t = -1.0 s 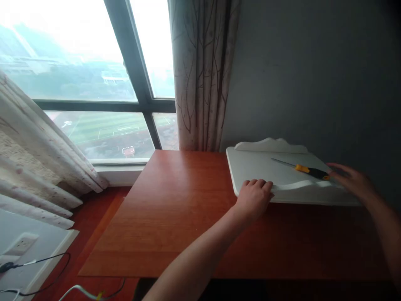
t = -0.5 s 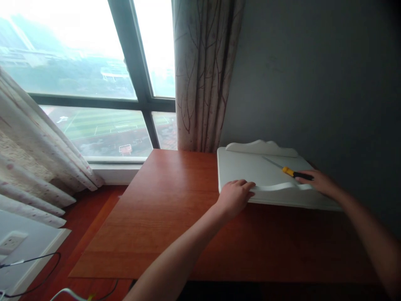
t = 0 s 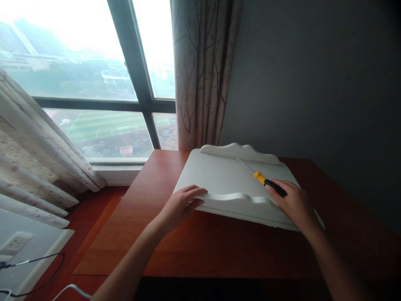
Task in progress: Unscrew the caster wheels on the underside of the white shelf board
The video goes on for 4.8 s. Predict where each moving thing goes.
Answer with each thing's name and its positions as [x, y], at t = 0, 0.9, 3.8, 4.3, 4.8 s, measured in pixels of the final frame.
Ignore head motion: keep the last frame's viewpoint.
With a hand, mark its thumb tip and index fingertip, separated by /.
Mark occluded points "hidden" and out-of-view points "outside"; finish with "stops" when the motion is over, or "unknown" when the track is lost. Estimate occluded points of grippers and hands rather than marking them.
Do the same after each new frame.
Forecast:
white shelf board with casters: [239, 186] [212, 202] [216, 190] [215, 188] [214, 187]
yellow and black screwdriver: [263, 180] [296, 200] hidden hidden hidden
left hand: [201, 199]/[208, 194] [161, 234]/[169, 224] [154, 184]/[155, 185] unknown
right hand: [268, 186]/[268, 183] [301, 209]/[302, 208] [275, 183]/[273, 181] unknown

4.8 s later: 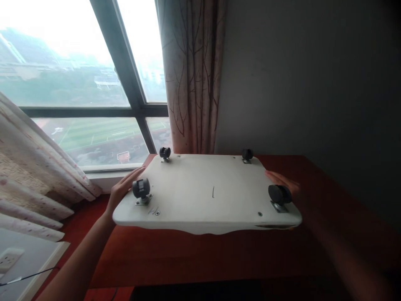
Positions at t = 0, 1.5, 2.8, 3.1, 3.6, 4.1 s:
yellow and black screwdriver: hidden hidden hidden [302, 194] [299, 196] [296, 201]
right hand: [275, 184]/[262, 176] [285, 206]/[281, 190] unknown

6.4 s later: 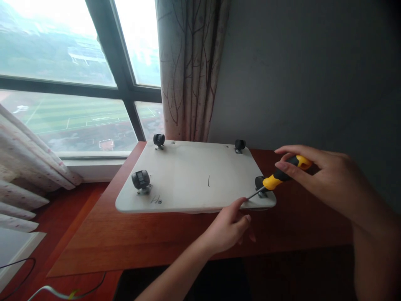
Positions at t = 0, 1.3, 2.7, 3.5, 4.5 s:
yellow and black screwdriver: [276, 179] [279, 179] [280, 180] [283, 180] [290, 183]
left hand: [250, 216]/[249, 198] [249, 210]/[247, 197] [248, 211]/[247, 198] [247, 211]/[247, 198] [250, 201]/[251, 196]
right hand: [279, 163]/[275, 153] [286, 168]/[283, 154] [285, 169]/[287, 149] [296, 171]/[289, 149] [294, 169]/[294, 155]

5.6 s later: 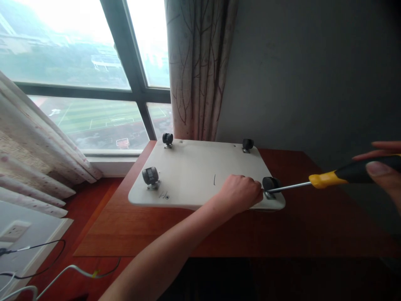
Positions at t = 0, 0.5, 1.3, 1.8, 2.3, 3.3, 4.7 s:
yellow and black screwdriver: hidden hidden [311, 188] [302, 183] [272, 138] [252, 124] [247, 124]
left hand: [262, 191]/[253, 196] [223, 226]/[220, 229] [210, 232]/[207, 235] [196, 229]/[196, 227] [195, 218]/[198, 217] [195, 213]/[200, 204] [195, 212]/[200, 199]

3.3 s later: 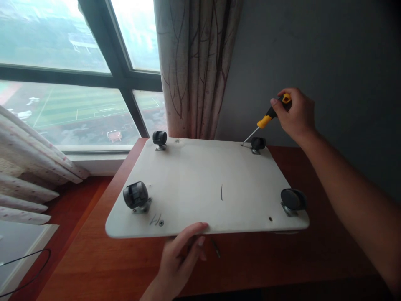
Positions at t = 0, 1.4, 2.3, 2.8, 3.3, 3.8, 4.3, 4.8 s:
right hand: [272, 102]/[276, 97] [263, 104]/[270, 101] [258, 105]/[257, 96] [257, 107]/[255, 98] [260, 107]/[258, 98] stops

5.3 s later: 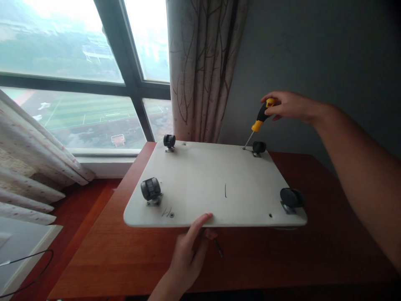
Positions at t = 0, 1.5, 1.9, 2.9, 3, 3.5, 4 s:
left hand: [204, 235]/[210, 217] [203, 235]/[211, 217] [203, 235]/[210, 216] [239, 198]/[247, 192] [241, 180]/[244, 176] [235, 152]/[239, 149] [243, 149]/[244, 146]

